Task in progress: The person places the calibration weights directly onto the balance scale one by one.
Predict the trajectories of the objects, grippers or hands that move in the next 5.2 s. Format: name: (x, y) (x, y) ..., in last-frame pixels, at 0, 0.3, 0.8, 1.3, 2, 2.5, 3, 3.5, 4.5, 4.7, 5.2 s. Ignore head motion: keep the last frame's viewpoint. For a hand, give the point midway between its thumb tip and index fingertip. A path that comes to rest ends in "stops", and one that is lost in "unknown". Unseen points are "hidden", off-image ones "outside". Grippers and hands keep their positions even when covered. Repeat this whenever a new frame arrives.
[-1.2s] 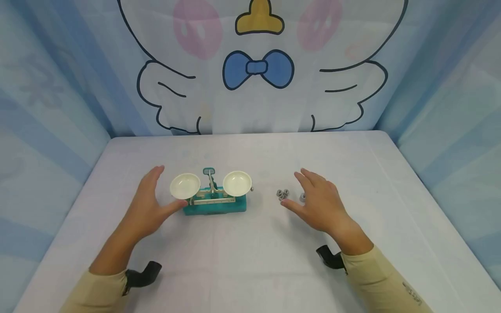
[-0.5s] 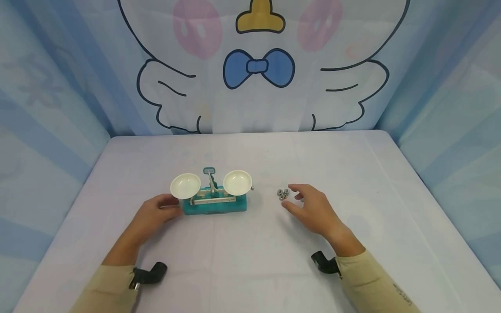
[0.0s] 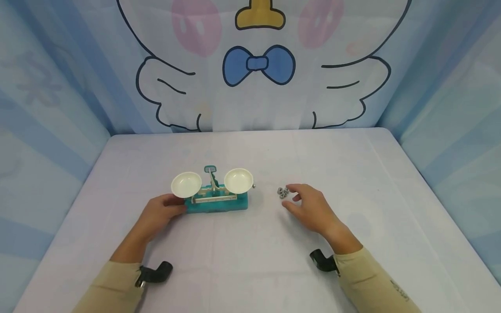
small silver calibration weight: (282, 196) (282, 196) (282, 196) (281, 196) (278, 199) (277, 192) (267, 183) (253, 173) (240, 176) stops
right hand: (286, 194) (288, 194) (284, 194) (282, 196) (279, 200) (279, 191) (268, 183) (254, 172) (241, 173) stops

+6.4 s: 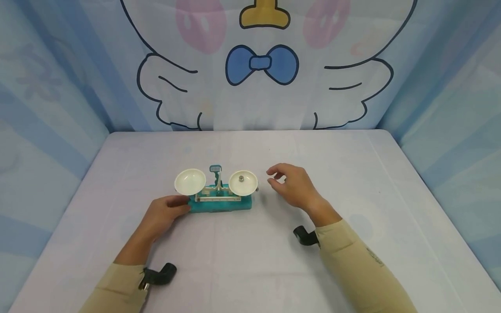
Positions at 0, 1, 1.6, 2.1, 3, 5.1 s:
silver calibration weight: hidden (282, 190) (281, 189) (281, 189) (276, 180) (249, 177)
right hand: (269, 176) (280, 186) (281, 188) (280, 189) (274, 178) (249, 178)

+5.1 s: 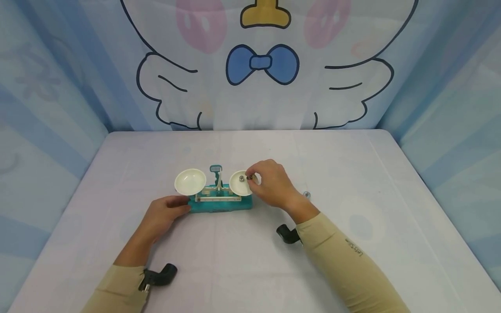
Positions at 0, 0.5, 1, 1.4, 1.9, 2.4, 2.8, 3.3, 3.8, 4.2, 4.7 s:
silver calibration weight: (288, 189) (288, 189) (288, 189) (288, 189) (288, 189) (288, 189) (288, 189) (288, 189) (288, 188) (287, 184) (284, 179)
right hand: (249, 178) (248, 178) (247, 176) (248, 172) (267, 171) (284, 180) (290, 185) (290, 186) (289, 187) (286, 182) (284, 178)

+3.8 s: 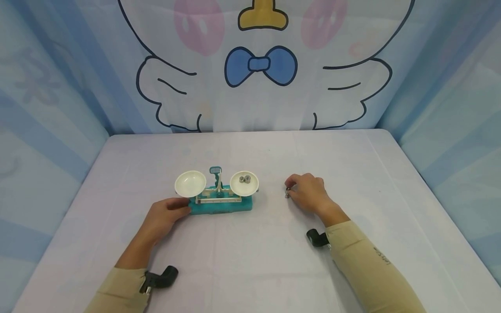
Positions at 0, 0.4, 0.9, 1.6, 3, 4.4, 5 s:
silver calibration weight: (288, 189) (287, 184) (284, 179) (264, 183) (240, 185) stops
right hand: (289, 188) (286, 183) (284, 178) (263, 183) (240, 186) (243, 178) (263, 181)

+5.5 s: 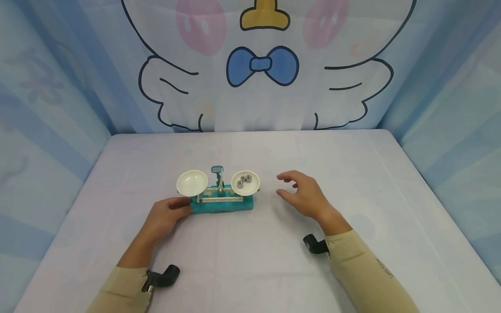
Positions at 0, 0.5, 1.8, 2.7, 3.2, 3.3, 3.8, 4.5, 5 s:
tiny silver calibration weight: hidden hidden (287, 195) (287, 196) (287, 196) (287, 195) (287, 188) (279, 184) (270, 185)
right hand: (278, 184) (285, 187) (289, 195) (288, 196) (288, 195) (288, 194) (289, 187) (280, 184) (271, 185)

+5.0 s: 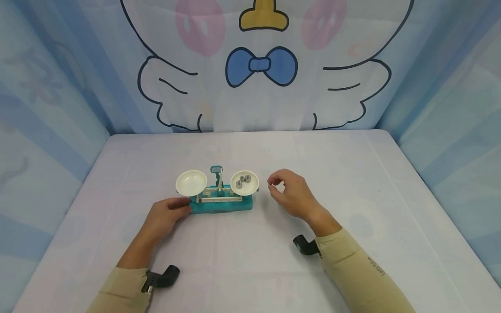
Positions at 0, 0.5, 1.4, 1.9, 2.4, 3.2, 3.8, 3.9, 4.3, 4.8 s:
tiny silver calibration weight: (269, 185) (258, 183) (249, 183) (247, 184) (246, 185) stops
right hand: (270, 185) (259, 182) (250, 183) (249, 184) (248, 184) (247, 184) (248, 183) (248, 182) (250, 182) (257, 182)

